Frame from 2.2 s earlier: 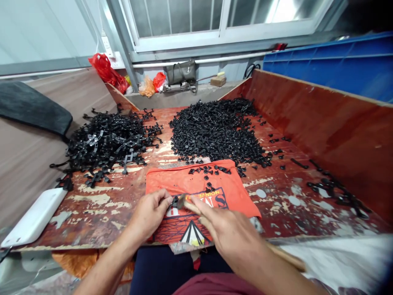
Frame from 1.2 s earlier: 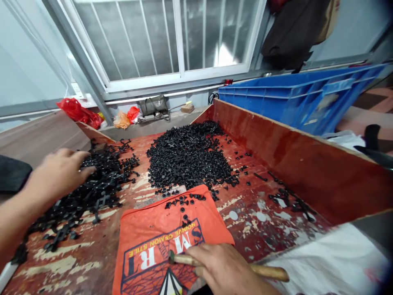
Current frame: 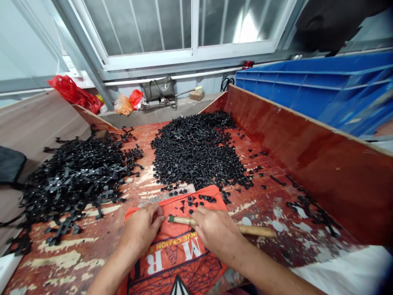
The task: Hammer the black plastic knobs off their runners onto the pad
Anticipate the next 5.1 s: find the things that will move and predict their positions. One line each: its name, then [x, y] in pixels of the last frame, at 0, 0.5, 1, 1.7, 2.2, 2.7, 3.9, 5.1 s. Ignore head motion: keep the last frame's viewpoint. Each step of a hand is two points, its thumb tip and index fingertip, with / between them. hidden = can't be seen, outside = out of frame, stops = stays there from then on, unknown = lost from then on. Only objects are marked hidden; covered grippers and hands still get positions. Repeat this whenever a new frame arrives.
wooden-handled hammer with green head: [218, 226] [217, 221] [214, 204] [214, 209] [207, 218] [207, 218] [212, 203] [209, 203]
left hand: [159, 216]/[160, 220] [180, 204]/[180, 209] [179, 200]/[179, 202] [178, 206]/[178, 208] [169, 234]/[169, 233] [188, 243]/[191, 248] [173, 204]/[176, 206] [157, 203]/[161, 202]
right hand: [199, 221]/[197, 225] [200, 220]/[198, 224] [200, 200]/[202, 208] [201, 210]/[206, 216] [187, 218]/[189, 223] [189, 218]/[191, 222] [194, 197]/[196, 203] [194, 202]/[189, 203]

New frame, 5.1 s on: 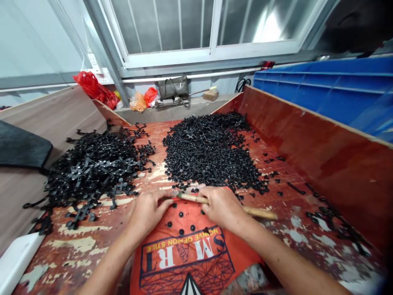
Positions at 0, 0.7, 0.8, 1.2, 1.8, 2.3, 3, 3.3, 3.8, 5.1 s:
wooden-handled hammer with green head: [222, 206] [262, 210] [254, 213] [246, 210] [252, 210] [247, 207] [195, 217] [204, 214] [216, 237] [228, 227]
left hand: [170, 200]/[173, 200] [198, 196]/[200, 200] [201, 194]/[203, 199] [195, 194]/[198, 200] [148, 230]/[146, 240] [161, 289]/[168, 294] [141, 270]/[147, 261] [128, 267]/[133, 262] unknown
right hand: [207, 202]/[201, 203] [239, 198]/[239, 205] [233, 202]/[233, 208] [225, 200]/[226, 204] [228, 201]/[229, 207] [227, 201]/[230, 207] [181, 215]/[178, 216] [187, 214]/[186, 220] [203, 234]/[198, 238] [212, 222]/[207, 229]

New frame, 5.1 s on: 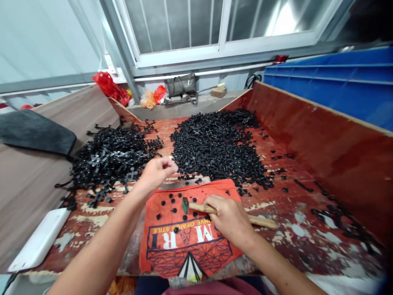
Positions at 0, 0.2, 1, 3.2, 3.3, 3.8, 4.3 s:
wooden-handled hammer with green head: [227, 214] [233, 213] [228, 232] [212, 183] [219, 183] [192, 221] [250, 217]
left hand: [177, 169]/[176, 173] [147, 197]/[145, 202] [150, 210]/[147, 209] [143, 229]/[143, 227] [155, 231]/[156, 226] [153, 235]/[156, 230] [154, 185]/[153, 182]
right hand: [212, 209]/[207, 214] [215, 205]/[210, 209] [209, 227]/[210, 233] [192, 183]/[192, 186] [200, 179]/[200, 182] [181, 219]/[180, 224] [232, 209]/[223, 210]

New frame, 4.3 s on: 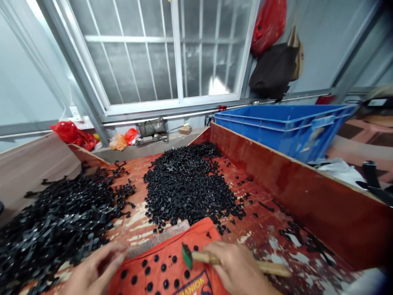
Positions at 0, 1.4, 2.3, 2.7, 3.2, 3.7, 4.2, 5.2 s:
wooden-handled hammer with green head: [233, 263] [244, 259] outside outside outside outside outside [159, 288]
black plastic runner: hidden [177, 208] outside outside outside outside outside outside
left hand: [123, 255]/[122, 249] [184, 218]/[185, 200] outside outside outside outside outside unknown
right hand: [215, 259]/[207, 263] [241, 253]/[227, 246] outside outside outside outside [140, 293]/[122, 269] [133, 289]/[121, 282]

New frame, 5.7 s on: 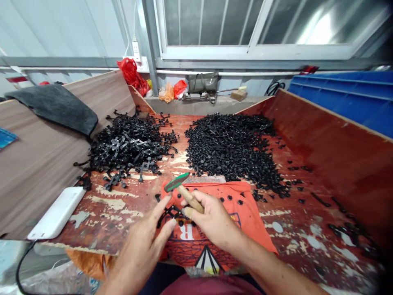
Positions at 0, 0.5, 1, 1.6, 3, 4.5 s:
wooden-handled hammer with green head: [208, 216] [227, 225] [227, 229] [218, 225] [242, 245] [236, 240]
black plastic runner: [168, 213] [160, 206] [166, 208] [168, 207] [173, 236] [172, 238]
left hand: [173, 218]/[172, 198] [170, 203]/[167, 208] [177, 202]/[171, 208] [174, 203]/[174, 204] [175, 221]/[164, 234] [178, 220]/[171, 235]
right hand: [185, 210]/[183, 208] [208, 213]/[195, 201] [208, 219]/[195, 207] [195, 216]/[181, 202] [221, 231]/[206, 211] [215, 226]/[202, 206]

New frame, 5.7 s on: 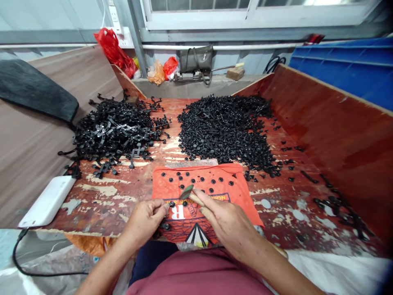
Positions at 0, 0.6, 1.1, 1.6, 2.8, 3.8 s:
wooden-handled hammer with green head: [224, 220] [220, 221] [219, 210] [207, 211] [244, 246] [230, 228]
black plastic runner: [163, 221] [164, 220] [163, 220] [147, 230] [165, 221] [176, 218]
left hand: [168, 204]/[159, 218] [168, 205]/[163, 219] [169, 204]/[163, 219] [158, 208]/[162, 220] [170, 204]/[166, 218] [176, 216]/[174, 217]
right hand: [205, 208]/[191, 189] [193, 213]/[180, 192] [198, 199]/[188, 178] [190, 205]/[188, 207] [214, 234]/[200, 220] [204, 215]/[195, 210]

